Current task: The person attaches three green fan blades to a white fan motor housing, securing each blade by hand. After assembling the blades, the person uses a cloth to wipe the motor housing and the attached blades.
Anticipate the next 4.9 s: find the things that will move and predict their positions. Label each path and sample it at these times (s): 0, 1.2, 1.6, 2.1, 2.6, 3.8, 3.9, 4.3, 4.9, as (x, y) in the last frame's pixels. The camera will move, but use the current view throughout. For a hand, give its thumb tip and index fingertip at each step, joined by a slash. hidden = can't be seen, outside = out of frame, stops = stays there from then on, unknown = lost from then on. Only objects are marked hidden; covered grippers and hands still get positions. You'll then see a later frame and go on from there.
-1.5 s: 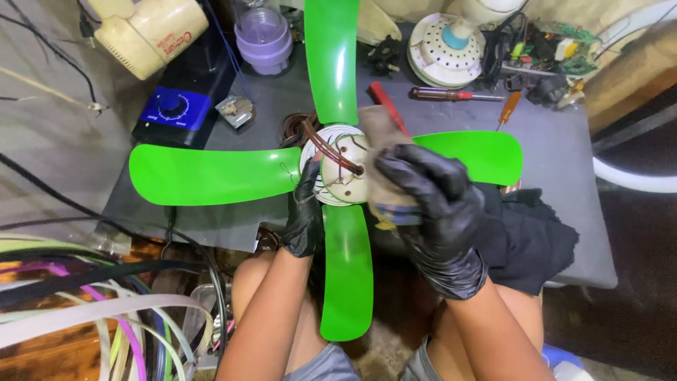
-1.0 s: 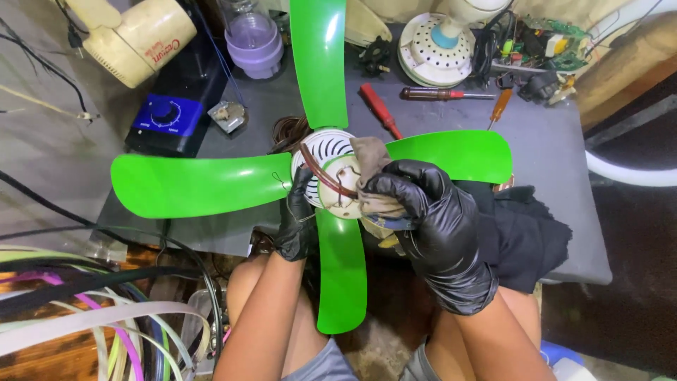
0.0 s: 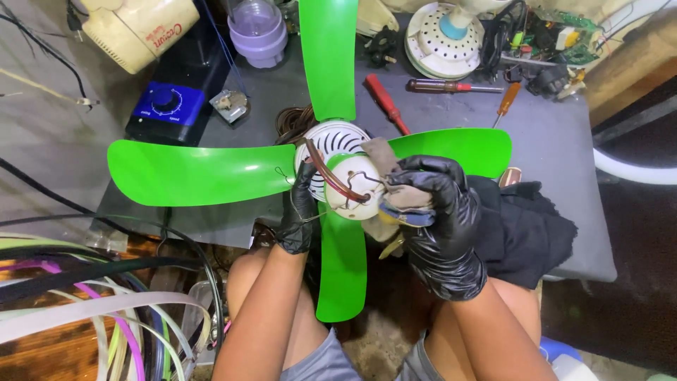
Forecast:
white fan with green blades: (341, 169) (330, 166) (335, 166) (340, 158) (344, 158) (350, 151) (347, 156) (350, 151) (356, 157)
beige rag with yellow and blue trim: (398, 198) (372, 206) (381, 199) (370, 189) (372, 187) (372, 180) (369, 187) (378, 182) (387, 182)
left hand: (310, 158)/(319, 151) (307, 161)/(315, 148) (316, 162)/(323, 151) (325, 157)/(331, 148) (322, 162)/(328, 156) (351, 175)/(332, 154) (363, 170)/(338, 139) (372, 164)/(329, 112) (374, 173)/(341, 127)
right hand: (394, 217)/(408, 187) (359, 209)/(372, 181) (345, 221)/(386, 150) (344, 198)/(376, 118) (347, 191)/(381, 128) (335, 182)/(380, 123) (337, 184)/(371, 131) (368, 192)/(382, 116) (373, 179)/(377, 131)

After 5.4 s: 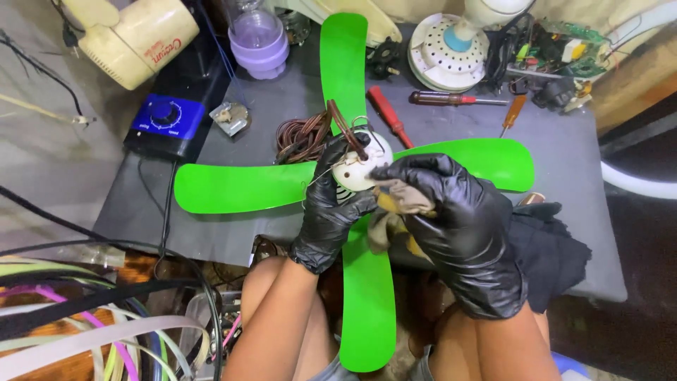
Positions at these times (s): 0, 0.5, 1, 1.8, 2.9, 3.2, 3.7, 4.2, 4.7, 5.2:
white fan with green blades: (357, 169) (359, 176) (360, 177) (359, 181) (361, 180) (361, 180) (363, 179) (360, 179) (359, 178) (355, 184)
beige rag with yellow and blue trim: (397, 203) (404, 210) (411, 199) (393, 204) (391, 218) (389, 219) (396, 209) (387, 210) (386, 215) (382, 216)
left hand: (381, 196)/(347, 142) (385, 197)/(355, 149) (374, 202)/(344, 151) (341, 172)/(340, 155) (339, 178)/(345, 168) (340, 179)/(345, 171) (336, 181)/(343, 170) (337, 180)/(342, 171) (341, 175)/(343, 169) (350, 175)/(351, 168)
right hand: (401, 193)/(391, 166) (401, 195)/(399, 173) (391, 193)/(401, 168) (388, 208)/(398, 171) (381, 219)/(392, 179) (379, 223)/(390, 183) (379, 216)/(390, 175) (376, 219)/(388, 175) (387, 231)/(400, 186) (376, 238)/(387, 192)

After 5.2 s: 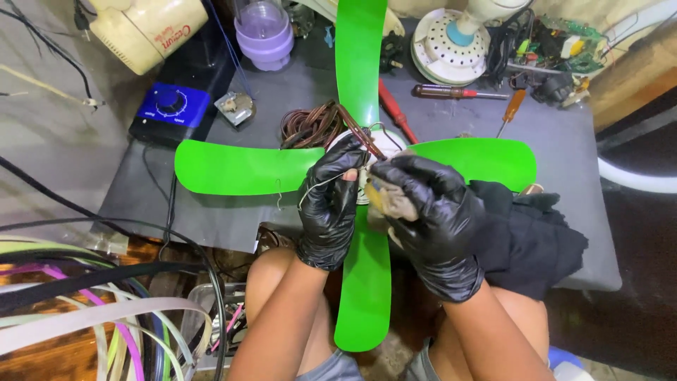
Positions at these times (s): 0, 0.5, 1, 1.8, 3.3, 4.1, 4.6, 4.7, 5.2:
white fan with green blades: (363, 167) (364, 165) (371, 164) (368, 160) (378, 162) (379, 165) (372, 165) stops
beige rag with yellow and blue trim: (388, 200) (388, 195) (400, 188) (382, 197) (412, 202) (416, 195) (401, 194) (402, 192) (401, 199)
left hand: (358, 158)/(360, 152) (356, 163)/(361, 155) (359, 159)/(362, 150) (355, 158)/(359, 151) (369, 167)/(374, 157) (361, 164)/(365, 158) stops
right hand: (382, 222)/(394, 176) (383, 218)/(396, 171) (388, 213)/(403, 163) (371, 192)/(398, 145) (396, 188)/(410, 146) (402, 171)/(427, 161) (377, 186)/(396, 170) (379, 183)/(401, 166) (377, 182)/(400, 158)

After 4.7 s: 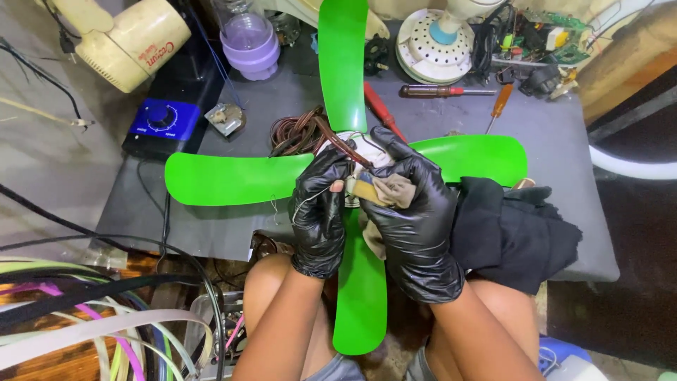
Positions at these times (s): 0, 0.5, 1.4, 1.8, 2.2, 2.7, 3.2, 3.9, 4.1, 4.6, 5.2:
beige rag with yellow and blue trim: (382, 195) (383, 201) (387, 202) (376, 198) (387, 194) (372, 209) (374, 207) (376, 211) (369, 213) (382, 214) (373, 206)
right hand: (359, 186)/(380, 169) (358, 186)/(379, 161) (378, 183)/(385, 137) (369, 182)/(376, 155) (377, 176)/(390, 148) (358, 188)/(370, 148) (352, 205)/(356, 162) (383, 224)/(371, 190) (374, 225)/(362, 194) (385, 215)/(376, 181) (382, 191)/(374, 173)

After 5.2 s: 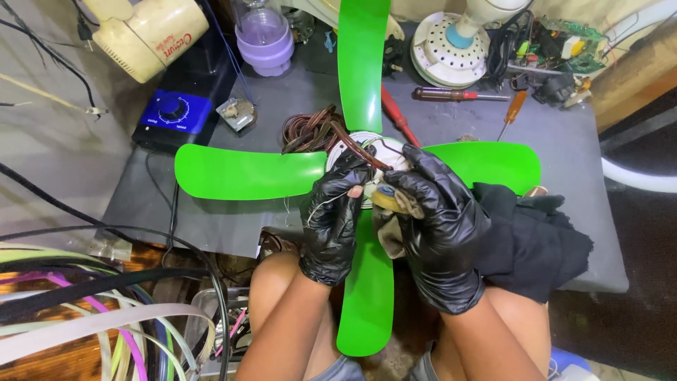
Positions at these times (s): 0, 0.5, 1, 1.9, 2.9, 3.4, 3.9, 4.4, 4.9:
beige rag with yellow and blue trim: (391, 206) (382, 217) (381, 214) (393, 206) (395, 206) (403, 206) (404, 209) (408, 209) (398, 212)
left hand: (359, 178)/(359, 169) (359, 179)/(356, 170) (358, 179)/(357, 171) (355, 178)/(356, 169) (355, 180)/(357, 170) (346, 182)/(351, 172) (361, 174)/(358, 159) (399, 191)/(345, 126) (350, 172)/(353, 134)
right hand: (402, 191)/(394, 173) (385, 213)/(377, 180) (394, 200)/(391, 177) (385, 198)/(379, 183) (385, 197)/(388, 182) (397, 199)/(414, 171) (399, 184)/(411, 160) (399, 192)/(414, 167) (394, 195)/(408, 165)

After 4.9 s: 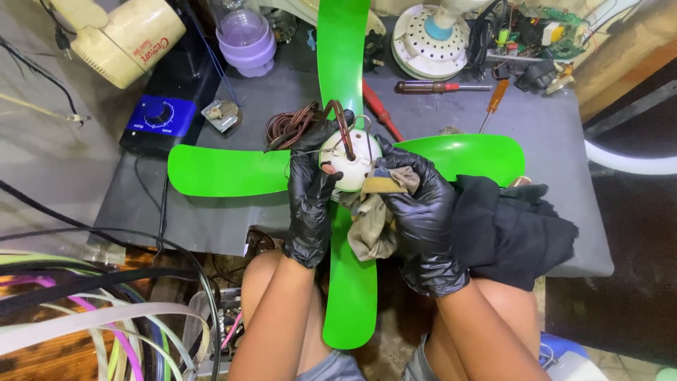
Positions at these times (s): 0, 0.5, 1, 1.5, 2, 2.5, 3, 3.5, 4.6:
beige rag with yellow and blue trim: (378, 205) (376, 221) (340, 240) (365, 242) (377, 193) (371, 196) (382, 212) (364, 227) (377, 211)
left hand: (329, 168)/(331, 130) (325, 163)/(342, 122) (316, 165)/(331, 134) (322, 168)/(326, 152) (305, 158)/(323, 138) (320, 169)/(332, 154) (324, 171)/(337, 157) (310, 199)/(323, 186) (314, 189)/(330, 177)
right hand: (374, 189)/(385, 159) (381, 222)/(382, 160) (337, 242)/(340, 213) (354, 244)/(356, 211) (367, 168)/(380, 139) (355, 174)/(371, 149) (372, 201)/(390, 165) (361, 233)/(360, 185) (376, 212)/(378, 177)

